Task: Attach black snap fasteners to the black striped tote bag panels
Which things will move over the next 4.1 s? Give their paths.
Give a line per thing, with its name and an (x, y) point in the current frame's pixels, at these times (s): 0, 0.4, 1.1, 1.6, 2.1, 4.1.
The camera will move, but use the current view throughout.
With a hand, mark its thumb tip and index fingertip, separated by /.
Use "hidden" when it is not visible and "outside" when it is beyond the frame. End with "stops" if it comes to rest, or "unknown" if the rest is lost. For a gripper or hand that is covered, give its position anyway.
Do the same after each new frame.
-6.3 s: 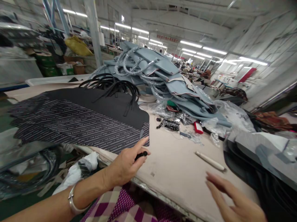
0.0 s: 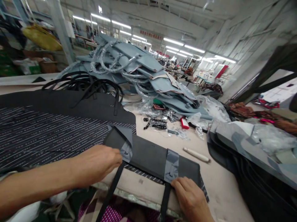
black striped tote bag panel: (151, 160) (153, 159) (151, 159) (152, 158) (151, 158) (151, 171)
small metal washer: hidden hidden hidden hidden (161, 134) (154, 155)
left hand: (118, 163)/(116, 170) (148, 151)/(156, 150) (146, 150)/(154, 148) (145, 150)/(154, 148) (147, 151)/(154, 147) (145, 163)/(154, 159)
right hand: (179, 185)/(173, 187) (182, 177)/(178, 176) (172, 135)/(168, 131) (170, 133)/(170, 131) (160, 137)/(162, 135) unknown

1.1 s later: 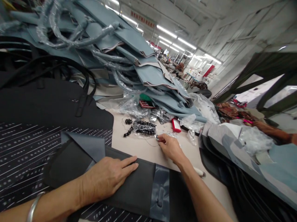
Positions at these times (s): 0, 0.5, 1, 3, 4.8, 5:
black striped tote bag panel: (130, 188) (131, 186) (129, 188) (127, 214) outside outside
white pen-shaped hand tool: (197, 171) (197, 171) (197, 171) (197, 171) (156, 182) (145, 175)
small metal washer: hidden hidden (147, 146) (134, 180) stops
left hand: (123, 173)/(137, 167) (121, 174)/(136, 167) (125, 175)/(135, 167) (119, 201)/(134, 188) (119, 204)/(129, 194) (120, 205)/(128, 193)
right hand: (161, 143)/(157, 138) (158, 142)/(159, 139) (145, 152)/(148, 147) unknown

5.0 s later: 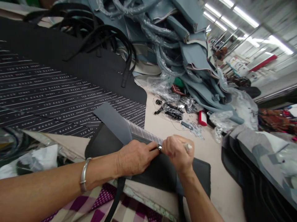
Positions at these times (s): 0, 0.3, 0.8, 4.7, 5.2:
black striped tote bag panel: (151, 170) (155, 166) (155, 170) hidden (277, 177)
black striped tote bag panel: (79, 86) (79, 86) (79, 86) (84, 96) (84, 109)
white pen-shaped hand tool: (174, 144) (162, 133) (167, 143) hidden (209, 158)
left hand: (150, 159)/(156, 154) (149, 158)/(155, 155) (150, 159)/(155, 155) (84, 73)/(92, 59) (93, 61)/(95, 62)

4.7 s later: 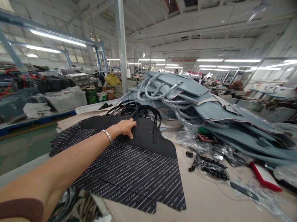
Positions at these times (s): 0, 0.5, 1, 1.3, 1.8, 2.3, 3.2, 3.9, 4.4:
black striped tote bag panel: (128, 154) (135, 173) outside outside outside outside outside outside outside
left hand: (131, 138)/(136, 127) (147, 142)/(145, 139) outside outside outside outside outside outside outside

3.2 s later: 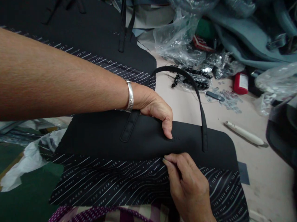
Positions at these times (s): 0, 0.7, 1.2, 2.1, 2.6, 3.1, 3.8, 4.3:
black striped tote bag panel: (151, 162) (142, 166) (149, 164) (147, 170) (145, 169) (146, 170) (146, 170) (148, 166)
black snap fastener: (164, 158) (165, 162) (163, 161) (166, 165) (166, 166) (165, 165) (162, 163) (160, 160)
left hand: (171, 141)/(166, 150) (169, 139)/(163, 151) (162, 145)/(156, 153) (165, 139)/(159, 150) (163, 138)/(159, 153) (163, 140)/(159, 149) stops
right hand: (170, 161)/(165, 162) (170, 164)/(164, 163) (169, 162)/(165, 164) (173, 165)/(168, 169) (173, 165)/(168, 170) (168, 163)/(171, 167) (168, 163)/(168, 168) (168, 161)/(166, 168)

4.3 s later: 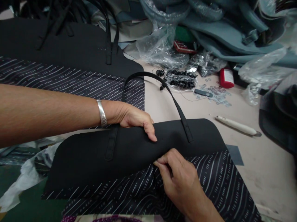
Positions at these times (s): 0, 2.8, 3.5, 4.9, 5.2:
black striped tote bag panel: (142, 170) (155, 161) (165, 151) hidden (148, 164)
right hand: (163, 162)/(161, 170) (212, 184)/(192, 171) (214, 100)/(207, 96) (165, 138)/(163, 131) (161, 139)/(159, 133)

